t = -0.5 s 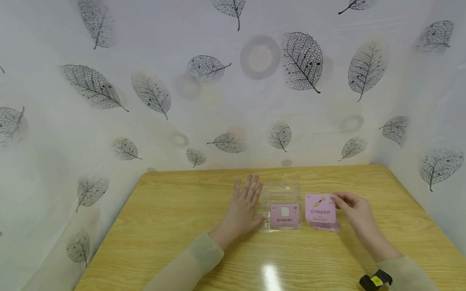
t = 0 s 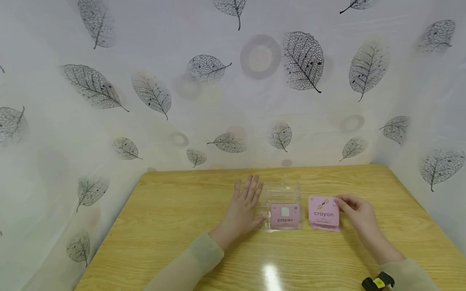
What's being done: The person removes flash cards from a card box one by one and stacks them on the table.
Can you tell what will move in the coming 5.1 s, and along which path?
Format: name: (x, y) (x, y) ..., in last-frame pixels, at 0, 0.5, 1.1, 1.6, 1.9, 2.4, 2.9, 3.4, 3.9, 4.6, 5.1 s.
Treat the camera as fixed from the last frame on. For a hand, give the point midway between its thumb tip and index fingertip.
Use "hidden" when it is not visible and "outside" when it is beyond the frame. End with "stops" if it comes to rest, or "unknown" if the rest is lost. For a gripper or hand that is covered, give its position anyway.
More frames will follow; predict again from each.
pink crayon flash card: (324, 211) (325, 213) (325, 213) (323, 213) (325, 214) (322, 222) stops
right hand: (337, 199) (338, 201) (338, 202) (338, 202) (338, 202) (338, 202) (338, 201) (336, 200) (333, 199) (325, 200) (317, 201)

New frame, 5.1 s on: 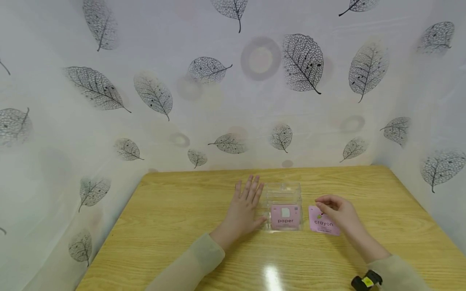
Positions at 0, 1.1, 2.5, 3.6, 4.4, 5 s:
right hand: (317, 202) (305, 206) (297, 208) (298, 209) (300, 207) (302, 203)

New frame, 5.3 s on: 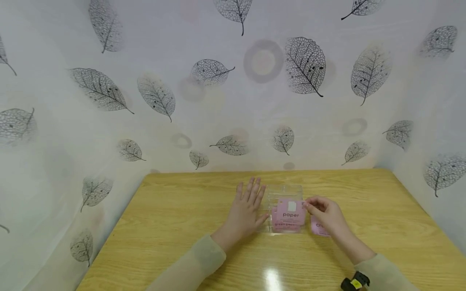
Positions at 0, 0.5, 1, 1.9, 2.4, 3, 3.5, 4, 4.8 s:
pink paper flash card: (291, 213) (294, 209) (297, 209) (304, 209) (308, 209) (312, 210) (317, 210) (322, 211) (326, 217)
right hand: (305, 204) (307, 201) (310, 201) (318, 201) (323, 202) (328, 203) (332, 201) (338, 203) (340, 208)

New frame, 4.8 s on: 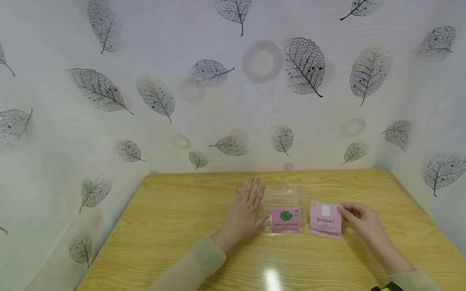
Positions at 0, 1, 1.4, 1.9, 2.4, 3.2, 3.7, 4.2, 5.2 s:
pink paper flash card: (325, 217) (326, 220) (326, 221) (322, 228) stops
right hand: (339, 208) (338, 209) (339, 209) (339, 210) (337, 209) (333, 207) (330, 207) (323, 209) (312, 211)

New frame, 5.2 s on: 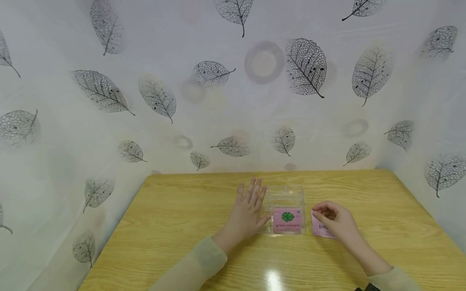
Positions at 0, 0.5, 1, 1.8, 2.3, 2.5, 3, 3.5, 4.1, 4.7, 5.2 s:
right hand: (313, 212) (310, 213) (306, 215) (303, 214) (303, 214) (303, 213) stops

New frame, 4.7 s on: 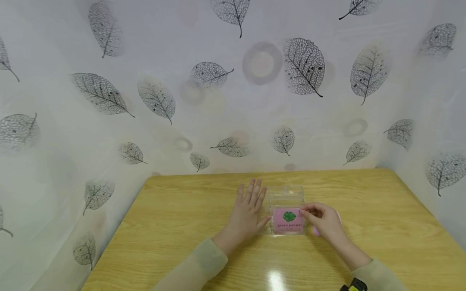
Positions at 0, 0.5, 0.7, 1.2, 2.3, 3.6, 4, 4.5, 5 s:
pink green pepper flash card: (289, 220) (289, 220) (290, 220) (291, 218) (293, 212) (303, 210) (306, 210) (313, 211) (319, 214)
right hand: (301, 211) (301, 210) (303, 210) (303, 208) (306, 203) (316, 200) (319, 200) (325, 201) (333, 202)

